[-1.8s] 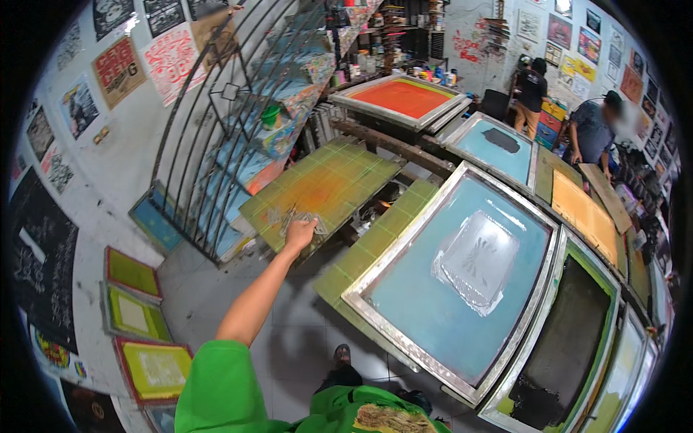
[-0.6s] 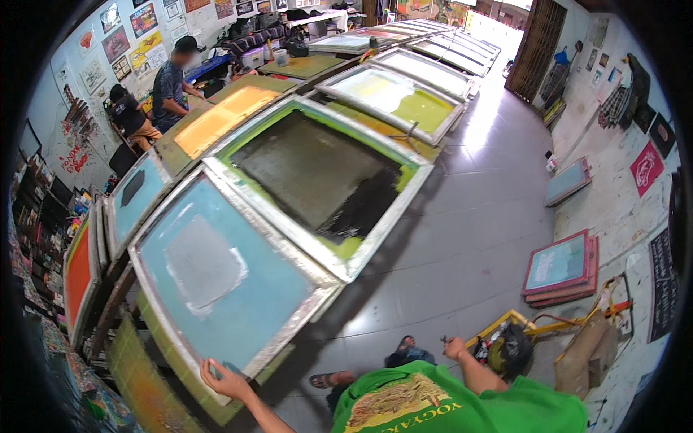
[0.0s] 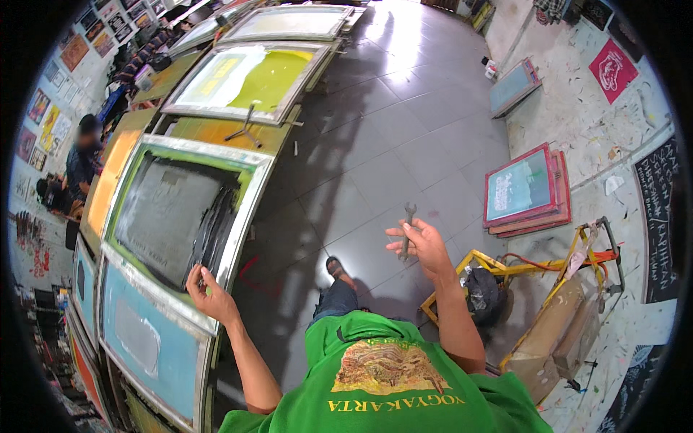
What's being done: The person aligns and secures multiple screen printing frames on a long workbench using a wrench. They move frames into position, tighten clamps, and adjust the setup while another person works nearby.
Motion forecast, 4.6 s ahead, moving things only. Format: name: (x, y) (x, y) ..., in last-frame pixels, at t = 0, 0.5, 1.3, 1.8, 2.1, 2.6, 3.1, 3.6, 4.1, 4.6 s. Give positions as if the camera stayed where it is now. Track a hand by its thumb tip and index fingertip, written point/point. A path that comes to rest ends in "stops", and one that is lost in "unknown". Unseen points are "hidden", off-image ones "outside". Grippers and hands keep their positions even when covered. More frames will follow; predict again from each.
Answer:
green and white screen printing frame: (247, 80) (247, 80) (247, 80) (251, 86) (251, 89) stops
open-end wrench: (407, 232) (419, 138) (394, 64) (322, 50) (318, 52) (321, 40) (338, 50) (338, 51) (337, 57) (338, 63)
left hand: (203, 271)/(200, 267) (296, 107)/(294, 107) (293, 102)/(277, 103) (270, 130)/(263, 147) (277, 134)/(272, 153) (286, 84)/(276, 89) (303, 63)/(292, 65) (303, 63)/(293, 66) (310, 55)/(294, 65) (312, 55)/(291, 66)
right hand: (407, 226)/(401, 229) (416, 132)/(413, 137) (395, 60)/(394, 63) (331, 45)/(331, 54) (326, 49)/(326, 57) (330, 37)/(329, 44) (343, 45)/(338, 46) (342, 45)/(338, 47) (336, 51)/(342, 54) (340, 57)/(343, 57)

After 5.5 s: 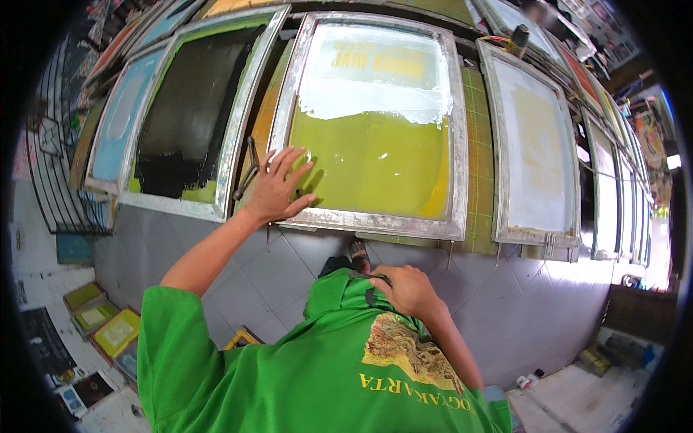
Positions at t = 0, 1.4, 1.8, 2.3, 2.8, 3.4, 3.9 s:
open-end wrench: (374, 277) (294, 226) (294, 226) (260, 257) (423, 305) (478, 214) (480, 219)
Y-shaped socket wrench: (253, 168) (253, 168) (253, 168) (253, 168) (264, 161) (279, 205) (412, 282)
left hand: (313, 195)/(310, 164) (321, 194)/(325, 174) (324, 196)/(327, 172) (316, 193)/(321, 174) (283, 176)/(283, 163) (296, 196)/(294, 193) (420, 257)/(404, 259)
right hand: (375, 280)/(377, 275) (293, 230)/(302, 229) (290, 235)/(298, 236) (260, 259)/(269, 255) (416, 309)/(428, 300) (463, 243)/(472, 230) (408, 285)/(392, 282)

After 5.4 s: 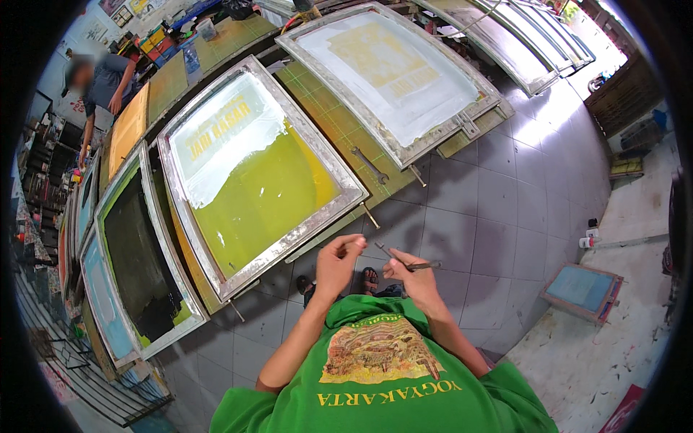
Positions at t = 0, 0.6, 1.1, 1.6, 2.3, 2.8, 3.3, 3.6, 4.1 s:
Y-shaped socket wrench: (405, 266) (396, 259) (388, 262) (399, 265) (394, 250) (399, 231) (399, 228) (396, 236) (385, 263)
long metal bolt: (370, 216) (370, 216) (369, 216) (369, 211) (370, 215) (369, 213) (371, 214) (374, 216) (337, 258)
left hand: (364, 243)/(363, 236) (371, 255)/(367, 248) (375, 230)/(376, 231) (379, 212)/(380, 220) (375, 219)/(383, 220) (376, 206)/(377, 218) (378, 204)/(385, 212) (375, 209)/(383, 213) (348, 257)/(350, 254)
right hand: (392, 260)/(387, 251) (397, 242)/(385, 243) (392, 258)/(391, 228) (396, 270)/(396, 247) (388, 220)/(384, 234) (379, 222)/(383, 226) (382, 223)/(385, 223) (382, 218)/(381, 227) (383, 255)/(376, 263)

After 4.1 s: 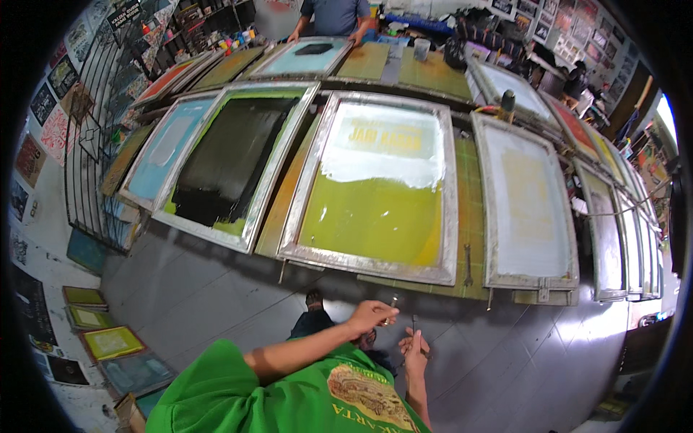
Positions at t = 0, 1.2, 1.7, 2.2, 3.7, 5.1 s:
Y-shaped socket wrench: (414, 338) (289, 316) (290, 316) (290, 320) (288, 315) (300, 291)
left hand: (394, 312)/(395, 310) (279, 286)/(288, 290) (295, 290)/(295, 291) (296, 292)/(297, 295) (288, 290)/(294, 295) (294, 267)/(303, 278)
right hand: (417, 331)/(405, 332) (294, 304)/(283, 296) (285, 315)/(296, 300) (290, 302)/(293, 307) (286, 304)/(286, 303) (298, 276)/(292, 280)

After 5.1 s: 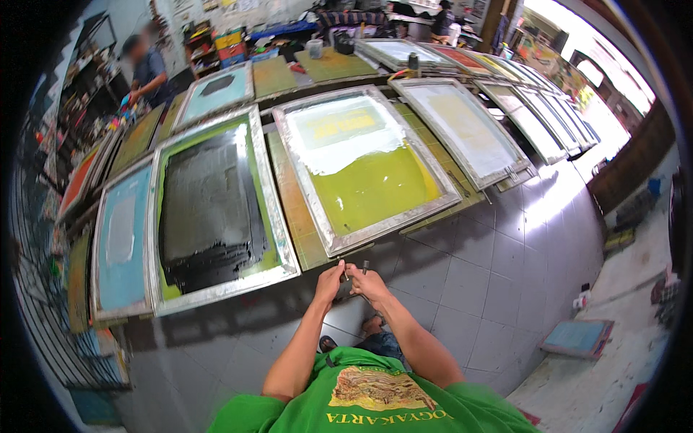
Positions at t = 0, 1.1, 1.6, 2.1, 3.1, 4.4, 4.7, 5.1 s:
Y-shaped socket wrench: (360, 279) (361, 269) (365, 279) (367, 277) (346, 318) hidden hidden hidden
long metal bolt: (343, 271) hidden hidden hidden (308, 370) (161, 391) (119, 374) hidden
left hand: (344, 262)/(352, 269) (349, 258)/(353, 264) (348, 259)/(354, 264) (354, 259)/(350, 266) (292, 363)/(299, 362) (153, 385)/(157, 382) (114, 365)/(113, 361) (77, 314)/(75, 309)
right hand: (352, 267)/(344, 277) (347, 274)/(351, 277) (348, 274)/(352, 280) (351, 273)/(357, 275) (335, 316)/(336, 320) (221, 330)/(225, 327) (208, 331)/(214, 328) (228, 374)/(235, 371)

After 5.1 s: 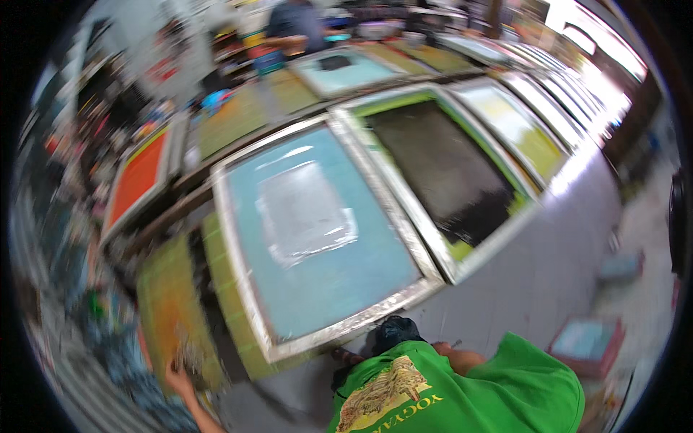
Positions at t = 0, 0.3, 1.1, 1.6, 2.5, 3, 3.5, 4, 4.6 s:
green and white screen printing frame: (513, 130) (513, 130) (513, 130) (513, 130) (519, 138) (514, 142) (519, 153) (498, 275) (359, 410)
Y-shaped socket wrench: hidden hidden (493, 362) (536, 333) (581, 183) (569, 165) (581, 179) (574, 238) (508, 301)
left hand: (182, 363)/(175, 356) (183, 347)/(178, 341) (359, 248)/(350, 240) (527, 182)/(522, 179) (542, 184)/(521, 190) (539, 167)/(526, 189) (563, 209)/(553, 225) (547, 391)/(541, 394) outside
right hand: (430, 354)/(432, 349) (432, 385)/(433, 383) (490, 364)/(490, 370) (547, 321)/(542, 321) (578, 169)/(578, 167) (566, 161)/(566, 163) (578, 176)/(573, 176) (566, 232)/(566, 238) (499, 309)/(484, 308)

